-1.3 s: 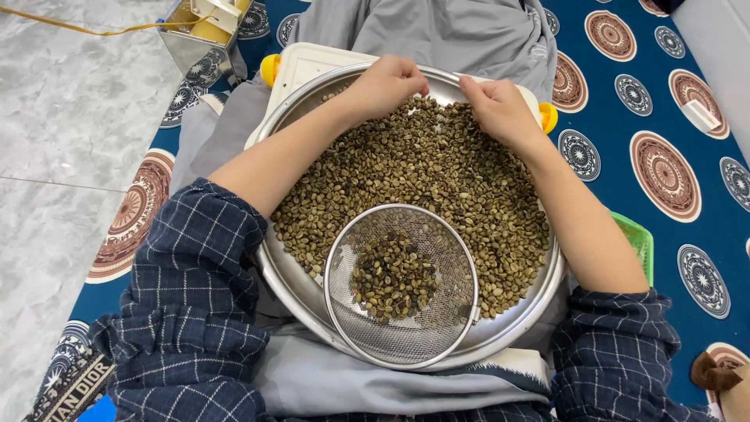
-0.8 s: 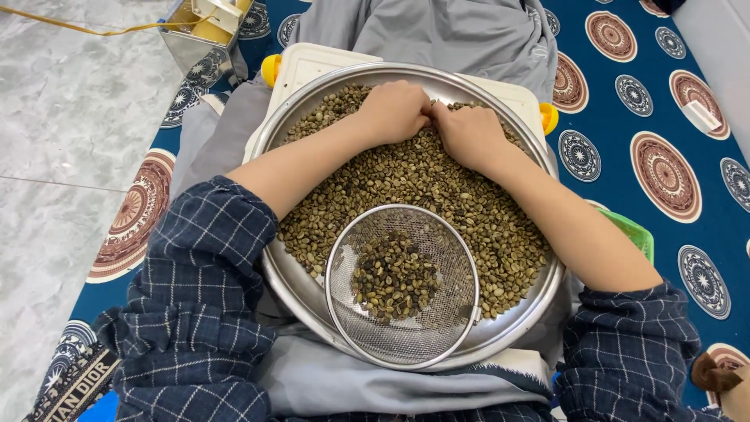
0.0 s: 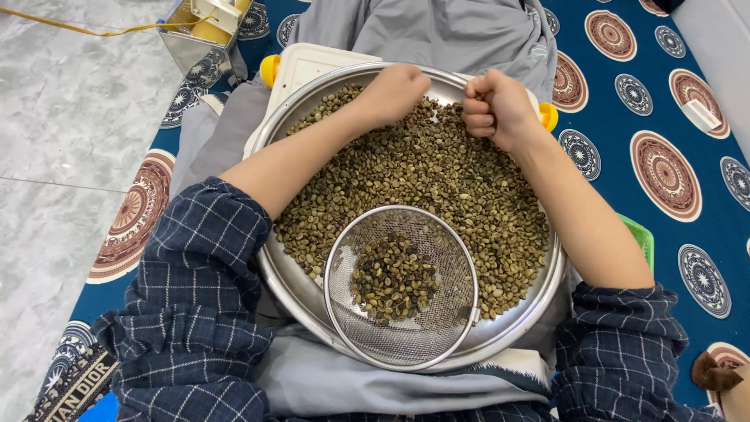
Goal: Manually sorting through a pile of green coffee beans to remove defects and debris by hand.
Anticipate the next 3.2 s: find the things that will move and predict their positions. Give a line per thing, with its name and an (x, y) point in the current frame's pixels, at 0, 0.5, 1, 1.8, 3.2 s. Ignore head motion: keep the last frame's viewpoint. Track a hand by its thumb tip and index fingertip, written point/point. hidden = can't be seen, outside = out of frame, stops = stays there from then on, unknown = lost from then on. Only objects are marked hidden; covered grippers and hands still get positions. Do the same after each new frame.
left hand: (422, 83)/(422, 101) (424, 99)/(429, 107) (418, 116)/(411, 117) (419, 94)/(419, 101) (419, 60)/(408, 89)
right hand: (478, 85)/(476, 92) (458, 80)/(471, 112) (437, 124)/(441, 119) (458, 91)/(459, 100) (447, 97)/(446, 105)

